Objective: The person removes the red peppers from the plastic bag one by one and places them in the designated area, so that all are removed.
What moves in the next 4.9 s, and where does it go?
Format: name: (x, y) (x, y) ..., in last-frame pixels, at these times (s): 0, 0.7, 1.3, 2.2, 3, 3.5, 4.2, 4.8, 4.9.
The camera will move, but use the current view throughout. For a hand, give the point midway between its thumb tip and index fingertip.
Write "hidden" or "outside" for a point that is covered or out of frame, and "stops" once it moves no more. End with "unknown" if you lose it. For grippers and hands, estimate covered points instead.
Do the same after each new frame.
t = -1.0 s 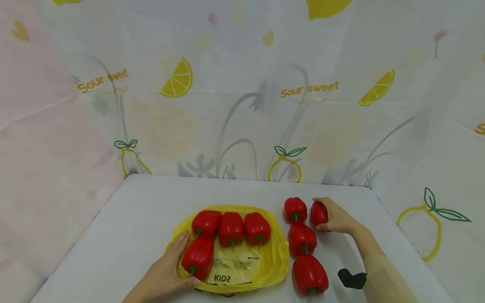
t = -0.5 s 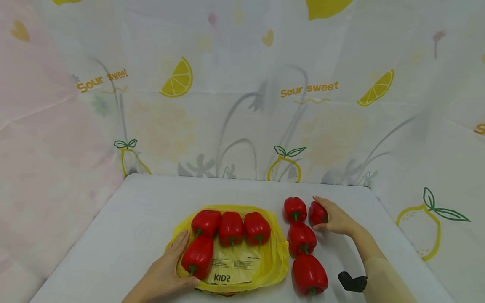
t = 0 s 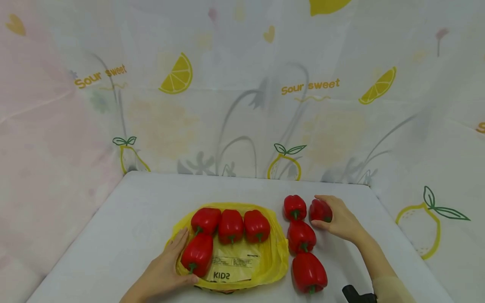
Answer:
red bell pepper: (197, 253) (197, 253) (197, 253) (197, 253) (197, 255) (199, 259) (224, 242) (243, 238) (245, 238)
right hand: (311, 211) (298, 214) (268, 227) (221, 239) (186, 248) (189, 256) (216, 240) (235, 237) (237, 237)

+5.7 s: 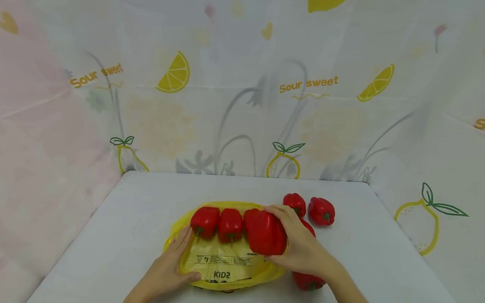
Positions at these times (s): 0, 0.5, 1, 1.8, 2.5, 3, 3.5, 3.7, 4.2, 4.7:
red bell pepper: (267, 234) (284, 232) (305, 230) (343, 234) (342, 240) (330, 242) (328, 237) stops
right hand: (260, 234) (276, 234) (298, 231) (336, 234) (333, 240) (321, 241) (322, 234) (322, 234) (321, 230) (311, 236)

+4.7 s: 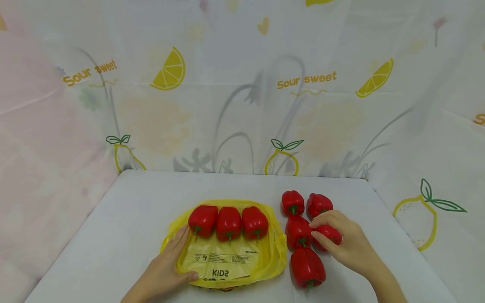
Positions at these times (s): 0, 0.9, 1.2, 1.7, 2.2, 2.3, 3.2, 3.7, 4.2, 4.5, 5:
red bell pepper: (255, 222) (255, 222) (255, 222) (255, 222) (252, 223) (251, 223) (250, 227) (252, 226) (255, 222) (260, 222) (278, 222)
right hand: (309, 234) (264, 233) (249, 232) (236, 223) (238, 224) (238, 225) (241, 229) (242, 227) (244, 222) (249, 222) (268, 221)

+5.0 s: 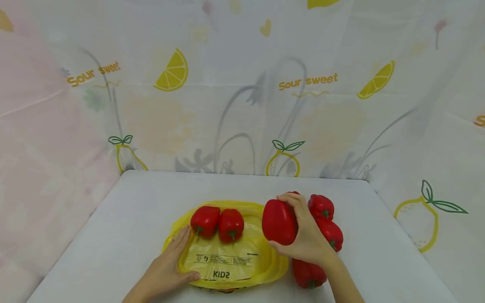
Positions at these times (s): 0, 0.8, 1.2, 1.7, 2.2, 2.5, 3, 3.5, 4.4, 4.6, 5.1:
red bell pepper: (280, 222) (333, 233) (350, 240) (351, 263) (338, 270) (338, 270) (341, 274) stops
right hand: (269, 222) (323, 232) (338, 239) (339, 263) (327, 272) (326, 274) (322, 256) (301, 252) (254, 243) (244, 242) (227, 238)

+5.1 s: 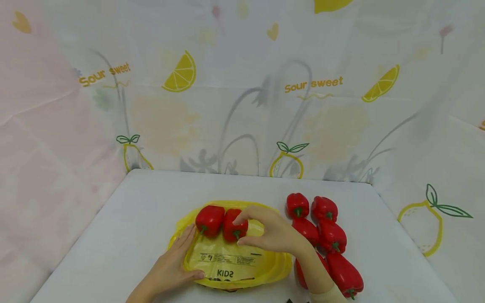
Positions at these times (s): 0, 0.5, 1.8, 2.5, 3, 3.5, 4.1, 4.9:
red bell pepper: (235, 225) (235, 225) (238, 236) (242, 228) (249, 227) (264, 229) (287, 232) (329, 229)
right hand: (232, 236) (224, 225) (227, 237) (233, 229) (241, 228) (257, 228) (281, 232) (326, 228)

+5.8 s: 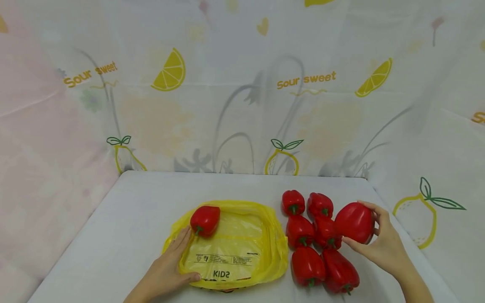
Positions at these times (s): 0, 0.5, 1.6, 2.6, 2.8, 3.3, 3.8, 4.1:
right hand: (350, 222) (355, 215) (342, 221) (339, 214) (332, 215) (313, 223) (299, 226) (283, 228)

